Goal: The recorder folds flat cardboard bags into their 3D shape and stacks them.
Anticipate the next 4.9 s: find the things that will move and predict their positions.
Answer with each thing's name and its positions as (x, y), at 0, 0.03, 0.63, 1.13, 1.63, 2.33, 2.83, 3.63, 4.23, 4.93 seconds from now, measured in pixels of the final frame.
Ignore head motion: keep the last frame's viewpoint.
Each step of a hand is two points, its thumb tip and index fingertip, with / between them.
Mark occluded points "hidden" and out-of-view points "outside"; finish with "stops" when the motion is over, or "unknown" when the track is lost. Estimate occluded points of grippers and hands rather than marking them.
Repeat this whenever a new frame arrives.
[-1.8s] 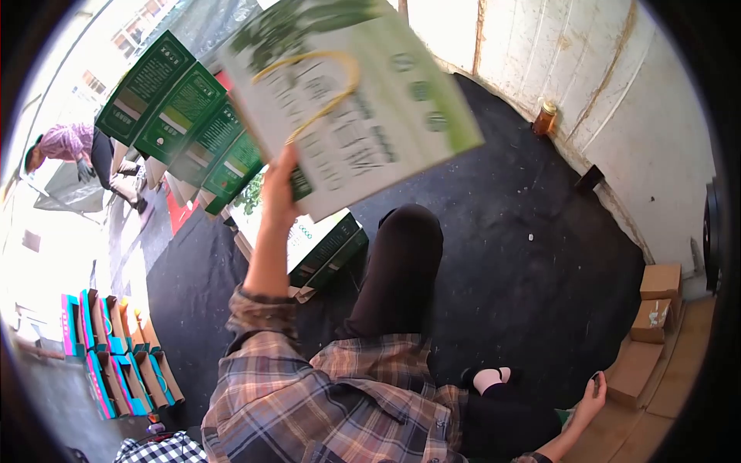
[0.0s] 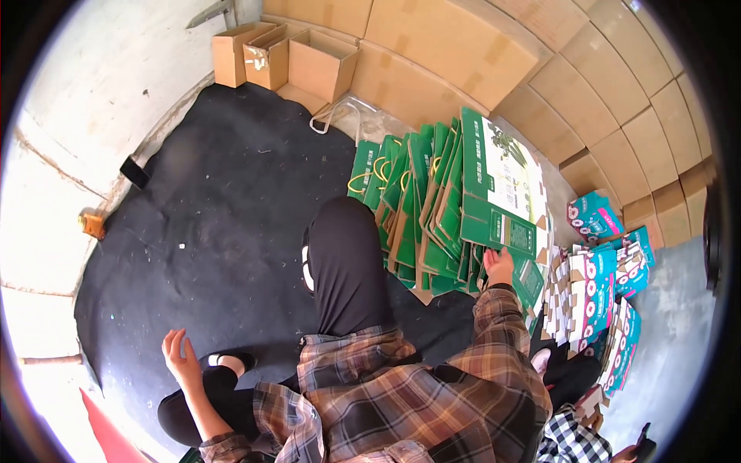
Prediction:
green and white cardboard gift box: (504, 185) (502, 186) (510, 182) (535, 111) (209, 131) (210, 279) (223, 279) (196, 284) (205, 296) (208, 304)
left hand: (182, 341)/(179, 331) (183, 342)/(180, 332) (188, 345)/(186, 336) (177, 338)/(174, 330) (135, 335)/(136, 321) (152, 353)/(155, 343) (184, 352)/(183, 346) (163, 361)/(165, 354) (162, 342)/(128, 324) (190, 348)/(187, 336)
right hand: (502, 247)/(497, 250) (505, 246)/(499, 249) (526, 220)/(524, 218) (567, 206)/(571, 195) (377, 116)/(368, 102) (266, 180)/(261, 167) (255, 202)/(267, 164) (264, 208)/(245, 175) (279, 228)/(257, 195) (255, 257)/(240, 226)

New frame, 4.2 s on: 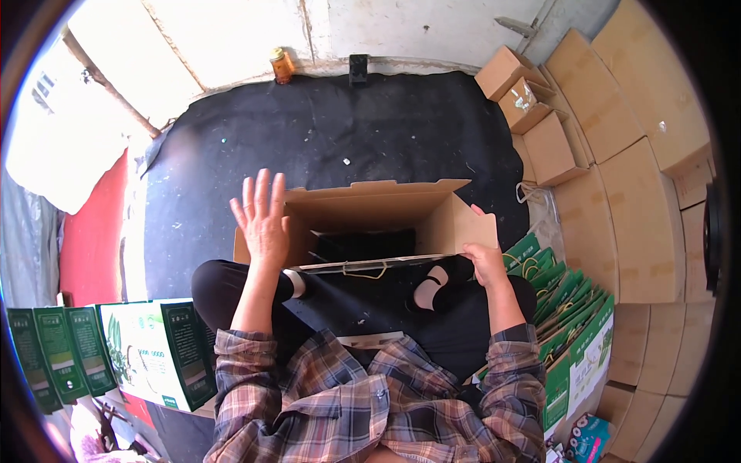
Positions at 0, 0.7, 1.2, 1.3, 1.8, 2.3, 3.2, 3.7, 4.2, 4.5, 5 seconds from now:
green and white cardboard gift box: (368, 231) (364, 240) (361, 239) (363, 238) (366, 230) (367, 232) (370, 209) (368, 227) (366, 242) stops
left hand: (281, 217)/(274, 174) (300, 247)/(310, 237) (257, 255)/(247, 222) (289, 284)/(278, 222) (323, 255)/(325, 231) (335, 267)/(329, 241) (261, 212)/(276, 205) (288, 236)/(292, 233) (295, 236)/(282, 222) (287, 236)/(288, 216) (316, 244)/(303, 214)
right hand: (467, 247)/(473, 208) (448, 254)/(447, 217) unknown

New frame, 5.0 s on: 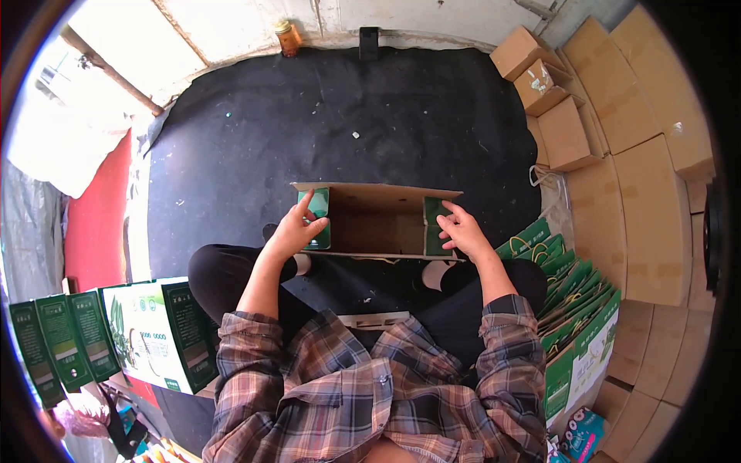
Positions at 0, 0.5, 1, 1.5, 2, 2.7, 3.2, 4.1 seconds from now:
green and white cardboard gift box: (377, 222) (375, 223) (376, 224) (376, 223) (375, 220) (148, 173) (125, 345) (126, 352)
left hand: (323, 220)/(310, 190) (320, 230)/(314, 206) (333, 247)/(338, 217) (328, 248)/(338, 219) (347, 240)/(358, 217) (120, 256)/(127, 241) (134, 396)/(138, 382) (127, 394)/(116, 403)
right hand: (438, 218)/(444, 204) (443, 216)/(444, 206) (431, 259)/(428, 223) (431, 259)/(427, 225) (433, 258)/(428, 220) (470, 199)/(471, 182) (463, 206)/(461, 191) (518, 197)/(517, 185)

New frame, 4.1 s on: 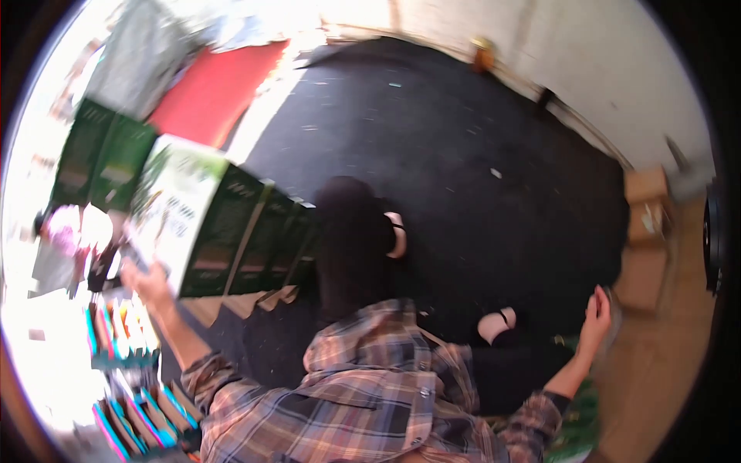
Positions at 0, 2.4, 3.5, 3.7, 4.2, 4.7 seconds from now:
green and white cardboard gift box: hidden (683, 308) (505, 234) (504, 244) (503, 241) (501, 233)
left hand: (150, 253)/(131, 254) (453, 218)/(459, 210) (431, 166)/(433, 167) (436, 181)/(439, 179) (434, 184)/(438, 180) (439, 192)/(440, 190)
right hand: (592, 299)/(596, 289) (634, 447)/(629, 449) (579, 261)/(612, 277) (581, 262)/(611, 282) (580, 277)/(608, 272) (571, 281)/(585, 251)

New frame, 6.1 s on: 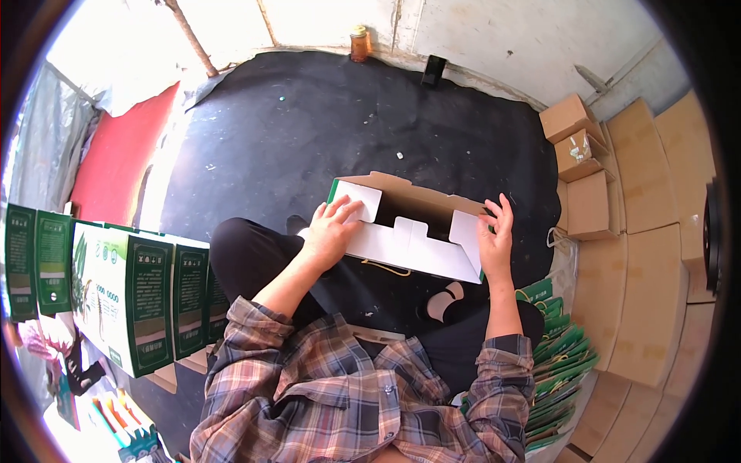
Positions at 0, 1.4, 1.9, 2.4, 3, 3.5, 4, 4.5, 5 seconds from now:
green and white cardboard gift box: (408, 228) (402, 256) (415, 219) (407, 227) (399, 235) (402, 236) (404, 234) (406, 232) (404, 218)
left hand: (346, 231)/(356, 224) (332, 185)/(328, 191) (335, 208)/(334, 190) (331, 215)/(334, 213) (351, 226)/(339, 212) (348, 228)/(345, 208) (355, 258)/(367, 225) (360, 244)/(370, 219) (381, 252)/(392, 220)
right hand: (477, 220)/(490, 200) (494, 232)/(486, 238) (506, 234)/(490, 236) (474, 253)/(467, 252) (466, 247)/(462, 242) (452, 264)/(466, 242) (447, 277)/(451, 246) (450, 278)/(451, 244) (484, 253)/(493, 226)

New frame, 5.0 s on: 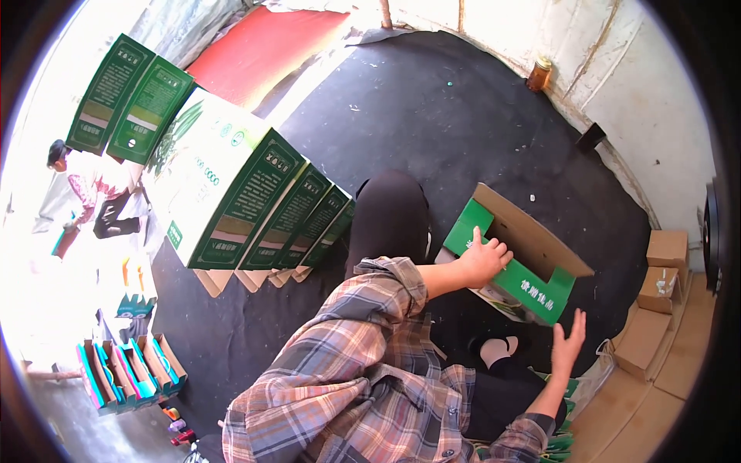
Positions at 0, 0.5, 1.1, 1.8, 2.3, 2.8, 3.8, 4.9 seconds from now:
green and white cardboard gift box: (512, 257) (551, 209) (277, 56) (179, 163) (171, 176) hidden hidden hidden
left hand: (486, 277)/(510, 255) (520, 202)/(505, 175) (108, 107)/(137, 85) (109, 201)/(125, 186) (60, 226)/(54, 201) outside outside outside
right hand: (559, 329)/(579, 310) (587, 335)/(594, 326) (584, 335)/(590, 326) (581, 330)/(586, 320) (590, 333)/(596, 324) outside outside outside

